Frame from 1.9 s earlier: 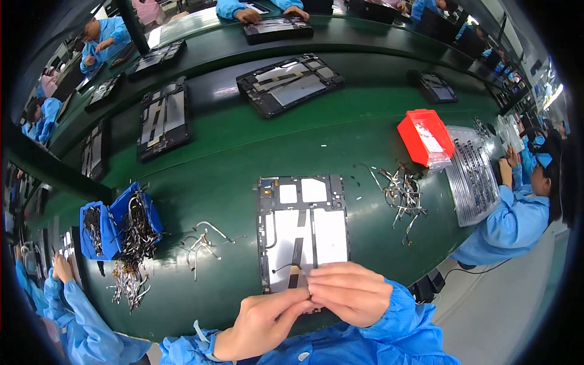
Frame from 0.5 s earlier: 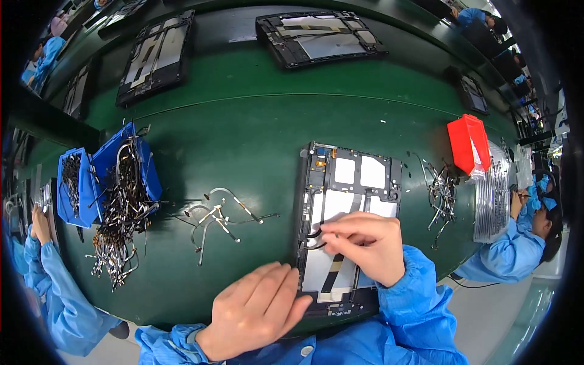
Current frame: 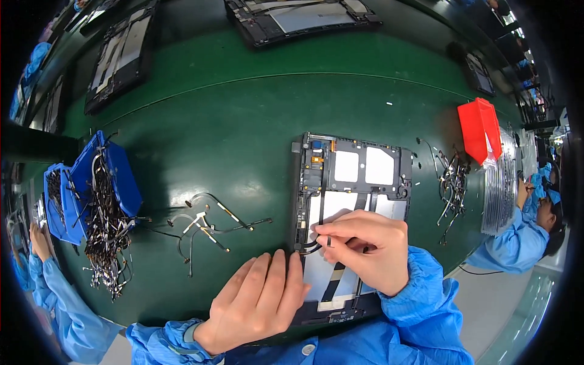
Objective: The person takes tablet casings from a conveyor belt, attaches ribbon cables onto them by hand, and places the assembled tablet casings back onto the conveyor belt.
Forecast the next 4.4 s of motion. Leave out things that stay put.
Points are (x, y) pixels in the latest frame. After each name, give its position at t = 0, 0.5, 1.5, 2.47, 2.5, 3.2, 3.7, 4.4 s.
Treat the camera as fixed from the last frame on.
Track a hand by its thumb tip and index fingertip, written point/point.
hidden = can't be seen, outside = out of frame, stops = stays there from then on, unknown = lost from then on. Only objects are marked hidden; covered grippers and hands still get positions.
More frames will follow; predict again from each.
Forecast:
black tablet casing with silver panel: (351, 225) (351, 225) (351, 225) (351, 225) (351, 225) (351, 225) (351, 225) (398, 52)
thin black ribbon cable: (314, 245) (313, 249) (315, 239) (309, 239) (309, 239) (309, 239) (316, 226) (334, 21)
left hand: (301, 280)/(293, 258) (321, 288)/(318, 281) (343, 284)/(312, 278) (343, 290)/(317, 266) (343, 290)/(317, 266) (340, 288)/(314, 273) (333, 285)/(322, 263) (155, 83)/(147, 82)
right hand: (325, 240)/(320, 227) (325, 243)/(319, 228) (332, 225)/(334, 212) (329, 212)/(329, 202) (329, 212)/(328, 202) (329, 213)/(330, 197) (343, 223)/(335, 202) (441, 58)/(443, 17)

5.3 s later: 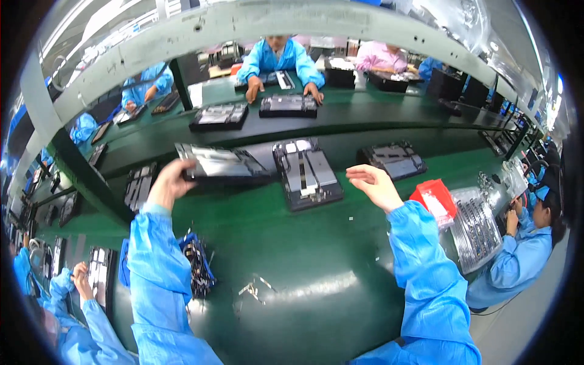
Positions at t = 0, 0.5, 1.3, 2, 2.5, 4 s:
black tablet casing with silver panel: (224, 164) (302, 266) (335, 289) stops
thin black ribbon cable: hidden hidden hidden (302, 323) (303, 328) (314, 306)
large blue bin of ribbon cables: (195, 262) (195, 262) (195, 262) (195, 262) (199, 284) (194, 281)
left hand: (193, 159)/(194, 157) (327, 321)/(295, 299) (258, 284)/(258, 276) (202, 336)/(176, 325) (192, 317)/(177, 302) (315, 328)/(322, 316)
right hand: (353, 182)/(347, 170) (346, 265)/(337, 253) (373, 282)/(374, 267) (302, 334)/(294, 328) (303, 334)/(296, 329) (327, 320)/(324, 309)

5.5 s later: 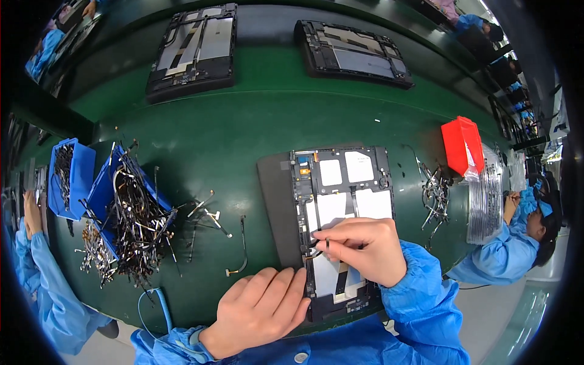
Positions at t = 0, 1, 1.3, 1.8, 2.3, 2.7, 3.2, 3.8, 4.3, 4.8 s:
black tablet casing with silver panel: (343, 228) (343, 228) (343, 228) (343, 228) (343, 228) (343, 228) (343, 228) (343, 228) (347, 217) (387, 66)
thin black ribbon cable: (315, 250) (321, 241) (322, 244) (323, 228) (324, 223) (325, 225) (325, 229) (323, 236) (314, 228) (361, 55)
left hand: (300, 297)/(300, 274) (286, 276)/(295, 260) (317, 287)/(322, 276) (326, 277)/(319, 272) (331, 283)/(317, 266) (332, 284)/(315, 268) (329, 278)/(314, 274) (329, 278)/(320, 261) (325, 267)/(292, 211) (316, 358)/(328, 346)
right hand: (322, 247)/(319, 234) (321, 246)/(318, 234) (326, 245)/(314, 233) (325, 233)/(322, 219) (325, 225)/(324, 212) (322, 221)/(320, 212) (323, 214)/(328, 198) (340, 228)/(331, 203) (379, 240)/(397, 192) (412, 66)/(419, 53)

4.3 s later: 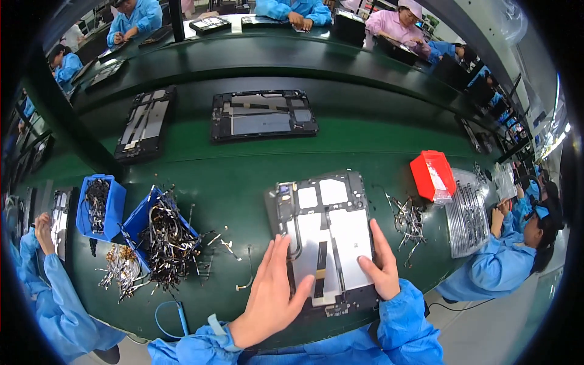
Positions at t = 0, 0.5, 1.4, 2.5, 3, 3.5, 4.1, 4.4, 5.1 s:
black tablet casing with silver panel: (325, 243) (359, 122) (306, 120) stops
black tablet casing with silver panel: (264, 115) (264, 115) (264, 115) (317, 136) (329, 275) (307, 263) stops
thin black ribbon cable: (297, 246) (336, 115) hidden hidden (284, 106) stops
thin black ribbon cable: (250, 271) (250, 271) (250, 271) (250, 271) (242, 282) (284, 279) (333, 281) (328, 280) (330, 284)
large blue bin of ribbon cables: (160, 233) (160, 233) (150, 209) (142, 200) stops
left hand: (311, 280)/(283, 240) (310, 355)/(318, 343) (180, 268)/(159, 247) (215, 274)/(213, 268) (238, 293)/(238, 285) (273, 283)/(274, 274) (319, 314)/(329, 294) (322, 312)/(328, 302) (322, 310)/(327, 289)
right hand: (358, 262)/(369, 223) (379, 118)/(385, 103) (288, 119)/(299, 106) (393, 93)/(380, 71) (347, 222)/(331, 208) (302, 294)/(293, 277) (327, 277)/(324, 267) (335, 273)/(343, 252) (334, 303)/(337, 290)

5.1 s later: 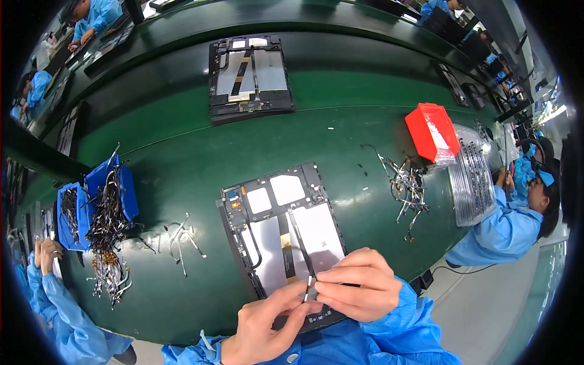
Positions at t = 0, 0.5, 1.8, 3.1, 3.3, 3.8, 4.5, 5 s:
thin black ribbon cable: (309, 278) (310, 292) (295, 290) (260, 268) (261, 271) (262, 259) (268, 253) (259, 252)
left hand: (304, 305)/(308, 281) (307, 309)/(311, 295) (294, 323)/(300, 305) (254, 296)/(254, 280) (253, 297)/(253, 285) (280, 296)/(279, 292) (285, 296)/(271, 291) (279, 289)/(270, 292)
right hand: (317, 298)/(318, 286) (309, 308)/(307, 293) (441, 135)/(444, 132) (274, 269)/(263, 256) (274, 270)/(263, 258) (270, 256)/(264, 243) (294, 214)/(281, 202) (265, 243)/(257, 231)

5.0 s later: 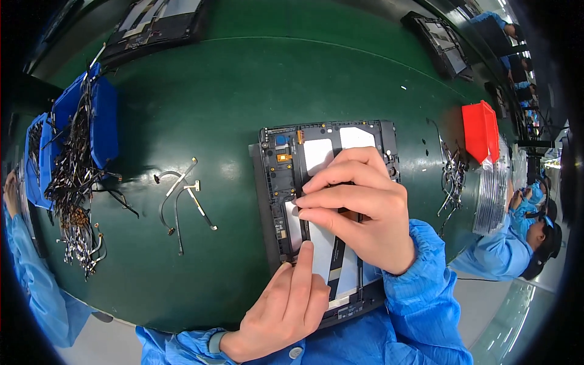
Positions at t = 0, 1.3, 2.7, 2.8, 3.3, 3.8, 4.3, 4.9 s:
black tablet casing with silver panel: (328, 217) (328, 217) (328, 217) (328, 217) (348, 164) outside outside outside
thin black ribbon cable: (304, 232) (304, 229) (305, 229) (290, 233) (296, 150) outside outside outside
thin black ribbon cable: hidden hidden hidden hidden hidden (226, 212) (330, 255) (363, 251)
left hand: (314, 279)/(300, 281) (323, 282)/(306, 278) (315, 281)/(297, 284) (310, 288)/(292, 278) (242, 223)/(232, 197) (209, 184)/(211, 171) (309, 264)/(318, 241) (346, 292)/(367, 269)
right hand: (310, 218)/(306, 201) (315, 228)/(308, 218) (324, 198)/(330, 160) (372, 211)/(384, 169) (412, 194)/(437, 125) outside (342, 267)/(334, 250) (367, 283)/(382, 264)

